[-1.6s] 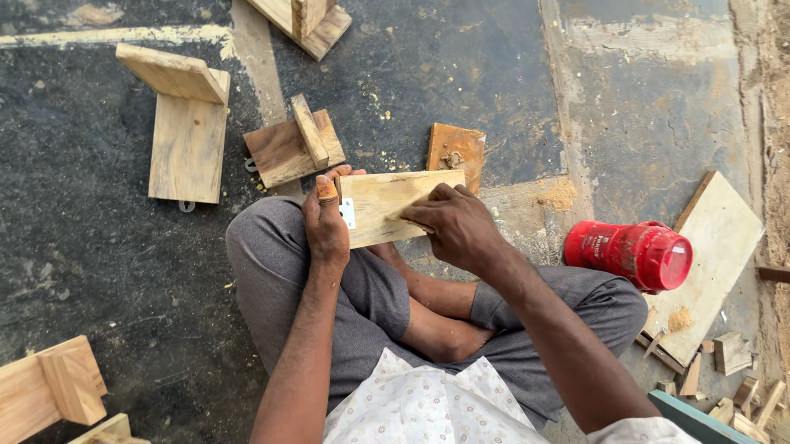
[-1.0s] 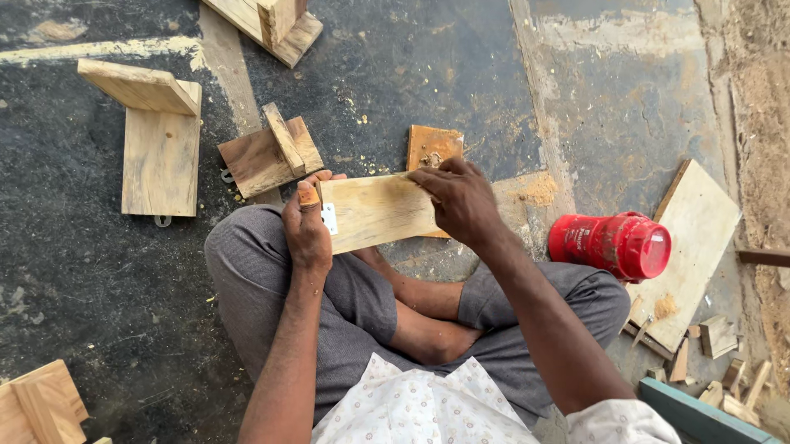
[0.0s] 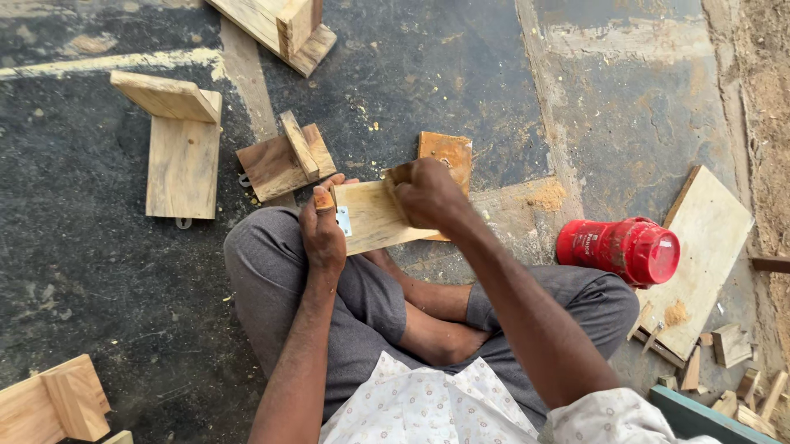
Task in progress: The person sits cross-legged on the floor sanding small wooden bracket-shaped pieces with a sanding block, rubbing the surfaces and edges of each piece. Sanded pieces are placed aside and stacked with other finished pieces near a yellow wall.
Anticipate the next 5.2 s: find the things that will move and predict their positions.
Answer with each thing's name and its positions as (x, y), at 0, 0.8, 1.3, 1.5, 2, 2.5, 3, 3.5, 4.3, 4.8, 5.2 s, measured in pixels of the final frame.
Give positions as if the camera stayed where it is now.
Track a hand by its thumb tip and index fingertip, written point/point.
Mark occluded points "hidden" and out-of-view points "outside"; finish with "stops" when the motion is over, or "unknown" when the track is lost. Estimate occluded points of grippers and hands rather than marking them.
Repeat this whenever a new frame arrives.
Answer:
light wooden L-shaped bracket with metal hanger: (385, 215) (392, 218) (390, 214) (391, 213) (390, 215) (390, 214) (393, 213) (398, 214) (396, 211) (398, 211) (401, 207)
small brown sanding block: (400, 180) (441, 228) (441, 243) (456, 234) (428, 243) (458, 215) (456, 231) (470, 204) (453, 195) (451, 187) (466, 232)
left hand: (317, 190)/(342, 177) (329, 193)/(336, 183) (329, 187)/(335, 179) (331, 190)/(335, 177) (326, 188)/(331, 180) (329, 187)/(333, 178) (330, 187)/(336, 178) (337, 185)/(342, 176) (335, 184)/(340, 176) (334, 184)/(337, 175) (339, 180)/(344, 172)
right hand: (396, 186)/(390, 183) (468, 252)/(446, 224) (465, 248)/(438, 233) (468, 249)/(446, 229) (451, 243)/(437, 231) (480, 235)/(455, 206) (473, 228)/(450, 217) (473, 209)/(454, 200) (484, 212)/(463, 192) (477, 194)/(450, 185) (471, 237)/(448, 222)

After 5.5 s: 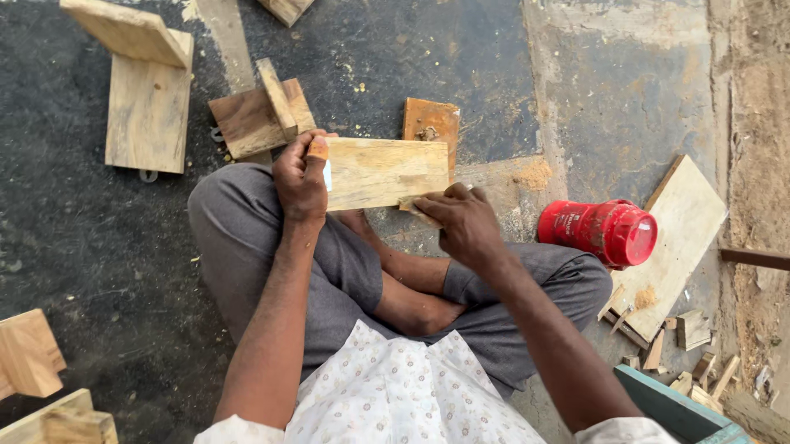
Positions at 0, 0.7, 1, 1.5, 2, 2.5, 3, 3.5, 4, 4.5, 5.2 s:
small brown sanding block: (420, 208) (397, 210) (392, 220) (409, 200) (438, 171) (420, 175) (381, 219) (383, 223) (382, 220) (365, 218) (382, 202)
left hand: (322, 138)/(329, 133) (327, 140)/(332, 132) (327, 140)/(331, 132) (331, 137)/(337, 131) (326, 140)/(334, 135) (330, 137)/(342, 129) (331, 145)/(340, 138) (336, 151)/(333, 137) (341, 156)/(337, 138) (337, 155)/(334, 145) (339, 172)/(331, 136)
right hand: (444, 220)/(414, 195) (414, 220)/(383, 191) (419, 226)/(387, 200) (435, 231)/(407, 199) (426, 171)/(424, 165) (415, 190)/(408, 166) (383, 248)/(362, 210) (405, 227)/(372, 212) (393, 240)/(359, 210) (382, 232)/(355, 209) (411, 219)/(379, 199)

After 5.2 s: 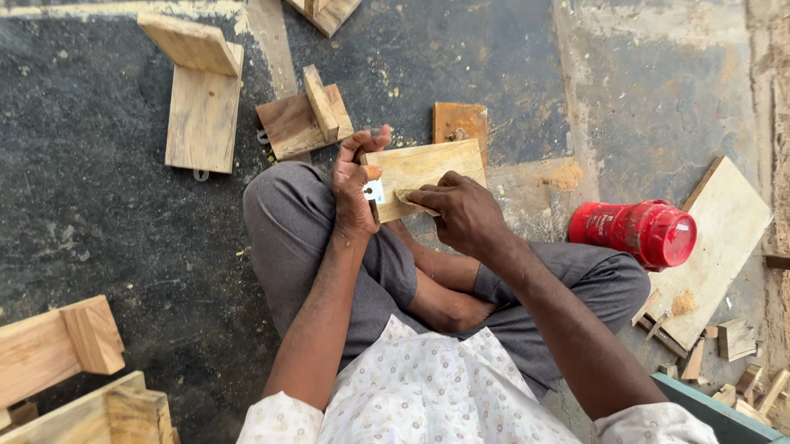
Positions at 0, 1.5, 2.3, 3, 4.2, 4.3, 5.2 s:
small brown sanding block: (416, 201) (411, 198) (399, 199) (436, 201) (430, 185) (453, 188) (441, 149)
left hand: (375, 172)/(368, 139) (372, 174)/(355, 128) stops
right hand: (445, 217)/(414, 198) (434, 209)/(406, 198) (412, 218)/(398, 204) (444, 205)/(422, 196) (446, 195)/(422, 179) (460, 190)/(432, 177) (439, 160)/(428, 158)

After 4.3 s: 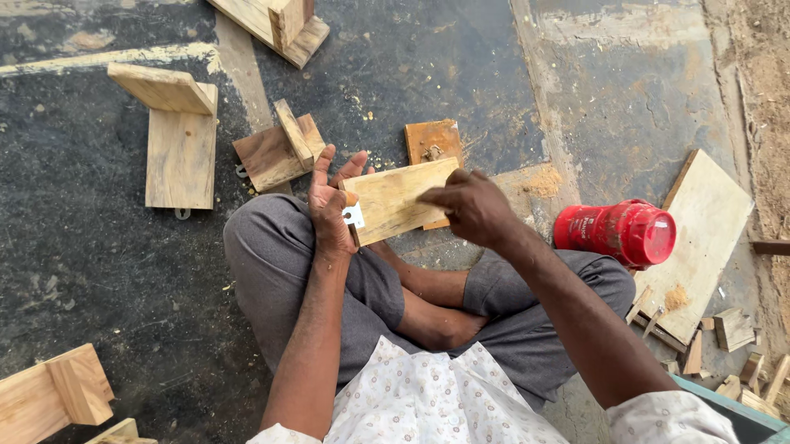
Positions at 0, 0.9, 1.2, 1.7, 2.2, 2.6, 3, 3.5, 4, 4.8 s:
light wooden L-shaped bracket with metal hanger: (402, 200) (399, 206) (400, 204) (401, 207) (403, 207) (401, 203) (402, 201) (402, 203) (395, 197) (369, 151)
small brown sanding block: (433, 202) (417, 166) (435, 172) (470, 186) (487, 198) (437, 193) (482, 190) (450, 168) (503, 224) (484, 241)
left hand: (349, 190)/(331, 146) (355, 194)/(331, 149) (355, 194)/(321, 149) (355, 199)/(326, 161) (348, 192)/(325, 158) (347, 189)/(325, 156) (348, 186)/(322, 156) (345, 189)/(320, 156) (343, 184)/(324, 155) (340, 106)/(332, 98)
right hand: (440, 204)/(412, 193) (416, 176)/(406, 175) (430, 183)/(426, 162) (471, 197)/(464, 182) (488, 203)/(474, 191) (434, 204)/(425, 205) (475, 198)/(468, 180) (460, 172)/(444, 166) (503, 236)/(493, 220) (485, 243)/(481, 232)

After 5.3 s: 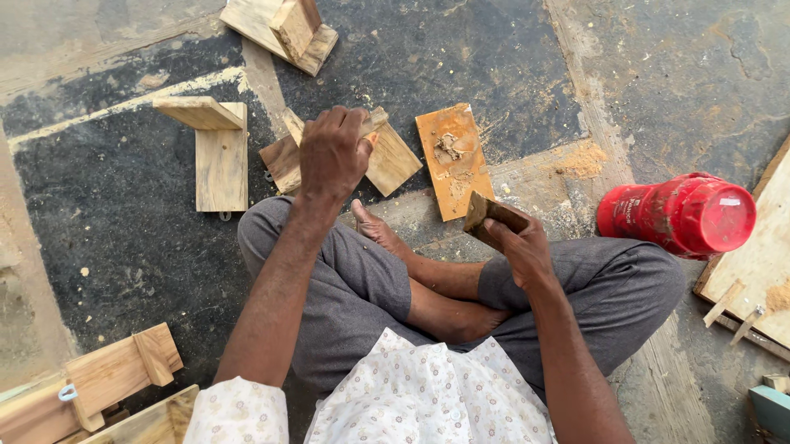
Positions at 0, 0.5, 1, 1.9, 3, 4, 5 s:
light wooden L-shaped bracket with metal hanger: (380, 146) (393, 150) (404, 139) (397, 151) (384, 146) (363, 121) (364, 117)
small brown sanding block: (491, 220) (414, 153) (396, 174) hidden hidden (399, 120) (402, 125)
left hand: (369, 141)/(363, 114) (408, 110)/(409, 99) (407, 100)/(409, 91) (407, 97)/(411, 91) (413, 107)/(409, 93) (378, 74)/(380, 53) (387, 62)/(393, 38)
right hand: (486, 224)/(483, 208) (415, 163)/(409, 153) (393, 166)/(390, 169) (402, 146)/(410, 151) (392, 141)/(397, 148) (422, 134)/(396, 122) (421, 118)/(399, 129)

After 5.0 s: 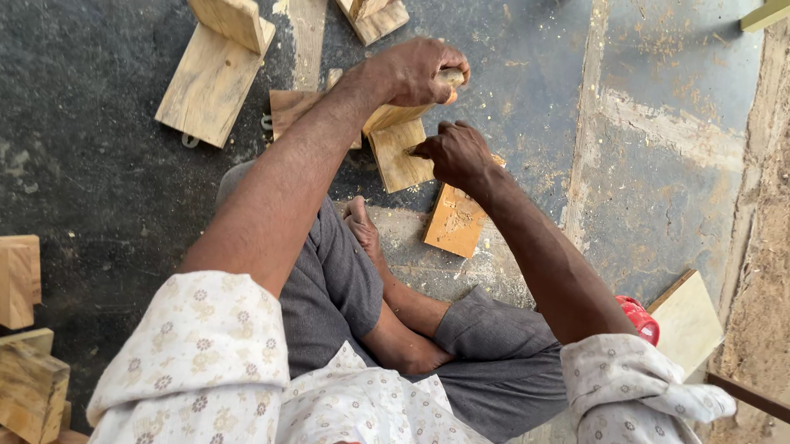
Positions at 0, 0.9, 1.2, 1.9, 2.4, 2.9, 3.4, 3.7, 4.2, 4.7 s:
light wooden L-shaped bracket with metal hanger: (397, 131) (397, 122) (399, 127) (396, 114) (358, 89) (69, 74) outside outside outside outside
small brown sanding block: (417, 150) (398, 132) (407, 154) (463, 232) (481, 232) (481, 232) hidden hidden hidden hidden
left hand: (448, 96)/(462, 78) (458, 97)/(467, 75) (454, 102)/(464, 80) (415, 63)/(423, 8) (376, 45)/outside outside unknown
right hand: (438, 154)/(412, 152) (422, 139)/(395, 128) (426, 164)/(395, 159) (476, 236)/(498, 227) (386, 137)/(385, 90) (407, 161)/(407, 154) (366, 166)/(350, 147) (347, 168)/(313, 142) (387, 134)/(306, 117) (380, 132)/(307, 110)

